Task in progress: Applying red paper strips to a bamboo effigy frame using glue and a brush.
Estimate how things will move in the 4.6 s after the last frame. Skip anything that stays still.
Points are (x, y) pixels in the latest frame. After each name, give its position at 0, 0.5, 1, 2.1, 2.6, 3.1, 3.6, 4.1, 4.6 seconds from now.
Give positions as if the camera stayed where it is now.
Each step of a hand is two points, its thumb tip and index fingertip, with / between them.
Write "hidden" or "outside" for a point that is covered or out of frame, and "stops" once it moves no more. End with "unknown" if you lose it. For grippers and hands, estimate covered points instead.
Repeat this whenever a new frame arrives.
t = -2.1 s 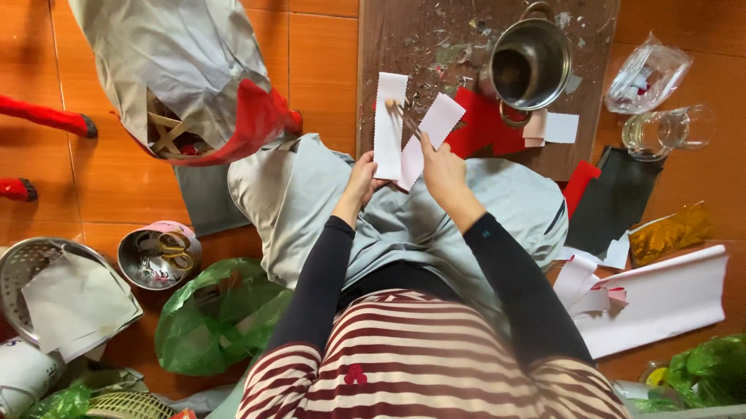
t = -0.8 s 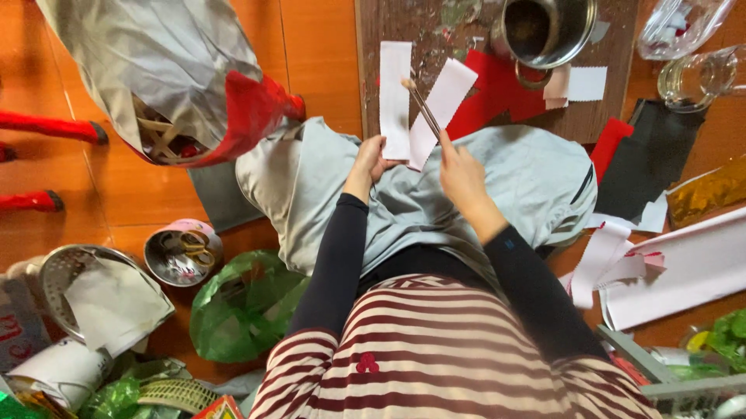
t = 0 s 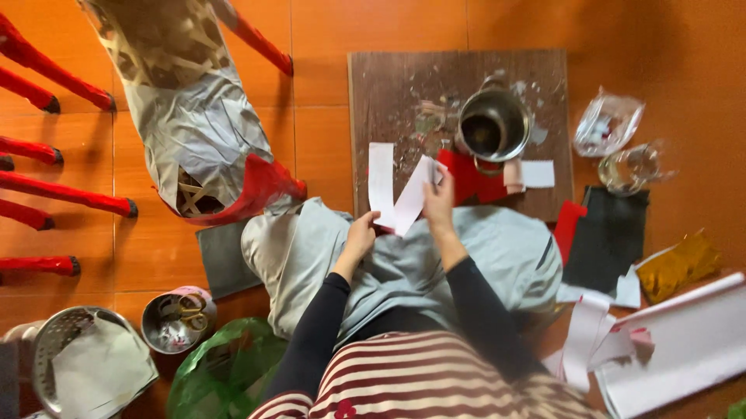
glue brush: (434, 177) (484, 158) stops
red paper strip with white back: (381, 184) (366, 175) (281, 218) (201, 192) (230, 189) (233, 187) (201, 185) (205, 190) (196, 168)
left hand: (371, 226)/(380, 212) (365, 197)/(366, 191) (248, 238)/(243, 234) (122, 175)/(148, 183) (165, 171)/(175, 171) (163, 176)/(175, 160) (146, 191)/(141, 160) (132, 200)/(143, 172) (149, 256)/(160, 236)
right hand: (430, 180)/(442, 164) (463, 178)/(451, 166) (347, 193)/(342, 186) (278, 162)/(270, 152) (281, 159)/(288, 152) (283, 156)/(284, 127) (243, 186)/(241, 145) (249, 184)/(241, 146) (349, 204)/(361, 192)

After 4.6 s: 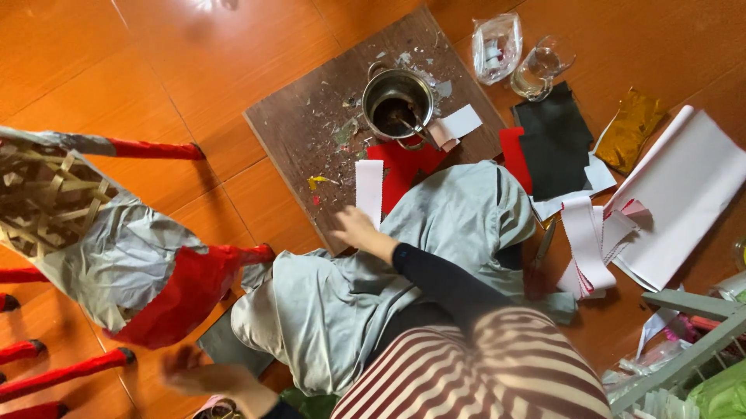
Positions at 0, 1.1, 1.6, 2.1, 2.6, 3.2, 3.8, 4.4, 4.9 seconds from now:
glue brush: (415, 130) (415, 130) (412, 113) (410, 104) (391, 121) (399, 137) (346, 189) (369, 232) (372, 242)
red paper strip with white back: hidden (348, 196) (343, 204) (340, 209) (341, 209) (328, 207) (341, 200) (338, 199) (336, 194)
left hand: (170, 377)/(173, 353) (347, 229)/(347, 220) (338, 226)/(343, 217) (333, 231)/(335, 221) (335, 233)/(335, 221) (339, 230)/(334, 218) (351, 224)/(350, 214) (346, 224)/(357, 219) (343, 221)/(349, 219)
right hand: (332, 233)/(337, 217) (355, 249)/(352, 242) (425, 130)/(426, 113) (422, 124)/(419, 118) (411, 133)/(408, 132) (409, 169)/(402, 163) (382, 202)/(364, 190) (403, 255)/(389, 239) (411, 267)/(393, 250)

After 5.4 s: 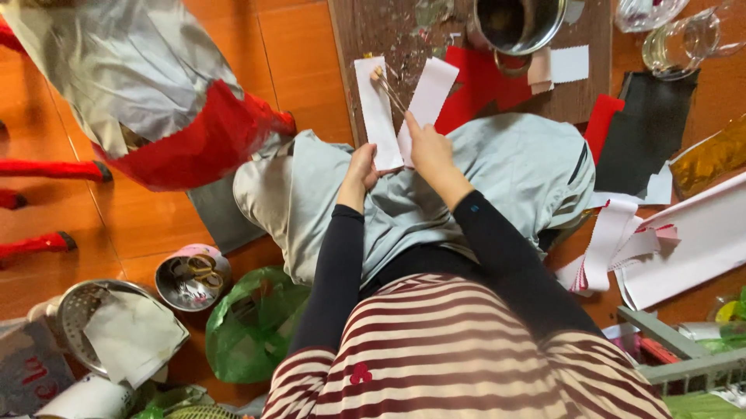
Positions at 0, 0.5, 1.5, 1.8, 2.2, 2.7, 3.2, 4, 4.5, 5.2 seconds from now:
glue brush: (393, 97) (394, 98) (407, 195) (499, 95) (522, 38) (526, 55) stops
left hand: (376, 143)/(388, 139) (378, 146)/(390, 140) (364, 137)/(387, 138) (366, 144)/(381, 145) (367, 149)/(377, 146) (370, 145)/(376, 144) (371, 148)/(381, 145) (368, 149)/(382, 147) (364, 147)/(373, 144) (388, 171)/(384, 154)
right hand: (415, 138)/(406, 111) (404, 138)/(401, 110) (429, 225)/(416, 205) (492, 139)/(496, 117) (512, 58)/(515, 42) (387, 197)/(378, 177) (395, 181)/(388, 173) (400, 170)/(395, 165) (405, 164)/(407, 157) (408, 161)/(406, 153)

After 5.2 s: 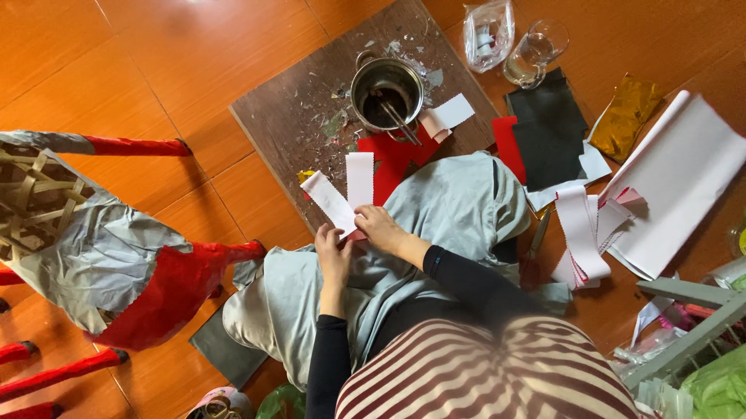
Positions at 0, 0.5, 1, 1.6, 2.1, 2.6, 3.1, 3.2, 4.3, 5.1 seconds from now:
left hand: (350, 242)/(341, 229) (326, 234)/(325, 234) (321, 235)/(319, 235) (319, 234)/(317, 235) (326, 236)/(322, 235) stops
right hand: (361, 227)/(358, 222) (358, 245)/(358, 240) (356, 251)/(356, 245) (357, 250)/(355, 244) (356, 249)/(355, 244) (357, 249)/(355, 244) (357, 250)/(355, 243) (357, 250)/(355, 244) (356, 250)/(355, 244) (343, 224)/(331, 201)

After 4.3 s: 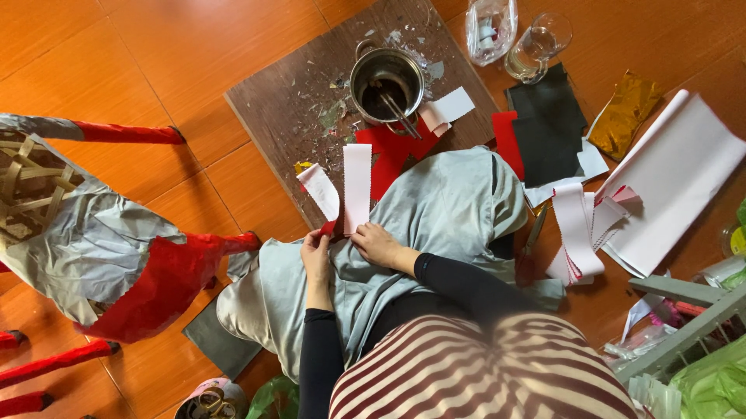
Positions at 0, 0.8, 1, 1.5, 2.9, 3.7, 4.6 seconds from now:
red paper strip with white back: (323, 194) (330, 207) (308, 231) (179, 340) (108, 272) (132, 260) (126, 277)
left hand: (326, 231)/(326, 228) (328, 236)/(326, 229) (317, 241)/(313, 236) (231, 330)/(223, 328) (60, 302)/(96, 301) (104, 273)/(120, 268) (104, 312)/(108, 278)
right hand: (354, 246)/(352, 240) (341, 220)/(330, 196) (333, 221)/(324, 215) (295, 238)/(289, 237) (197, 204)/(210, 216) (205, 212)/(207, 200) (200, 241)/(186, 207)

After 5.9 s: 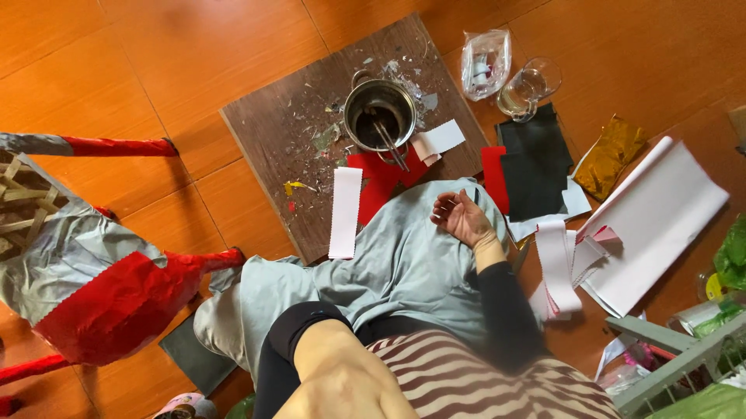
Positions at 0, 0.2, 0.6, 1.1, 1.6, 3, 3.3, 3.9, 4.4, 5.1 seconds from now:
glue brush: (389, 144) (389, 144) (389, 144) (389, 144) (389, 130) (331, 206) (323, 201) (363, 250) (333, 204) (316, 188)
stack of white-backed paper strips: (345, 213) (345, 213) (345, 213) (345, 211) (348, 205) (341, 200) stops
left hand: outside/(325, 409) (353, 392)/(339, 393) (341, 341)/(349, 355) (341, 231)/(318, 221) (349, 234)/(329, 224) (334, 233)/(339, 227) (339, 237)/(345, 233) (329, 231)/(340, 226) stops
right hand: (464, 188)/(441, 198) (463, 187)/(441, 196) (462, 184)/(441, 193) (451, 188)/(433, 194) (390, 161)/(395, 134) (368, 221)/(353, 204) (365, 227)/(351, 205) (406, 268)/(395, 254) (378, 226)/(364, 209) (353, 209)/(340, 191)

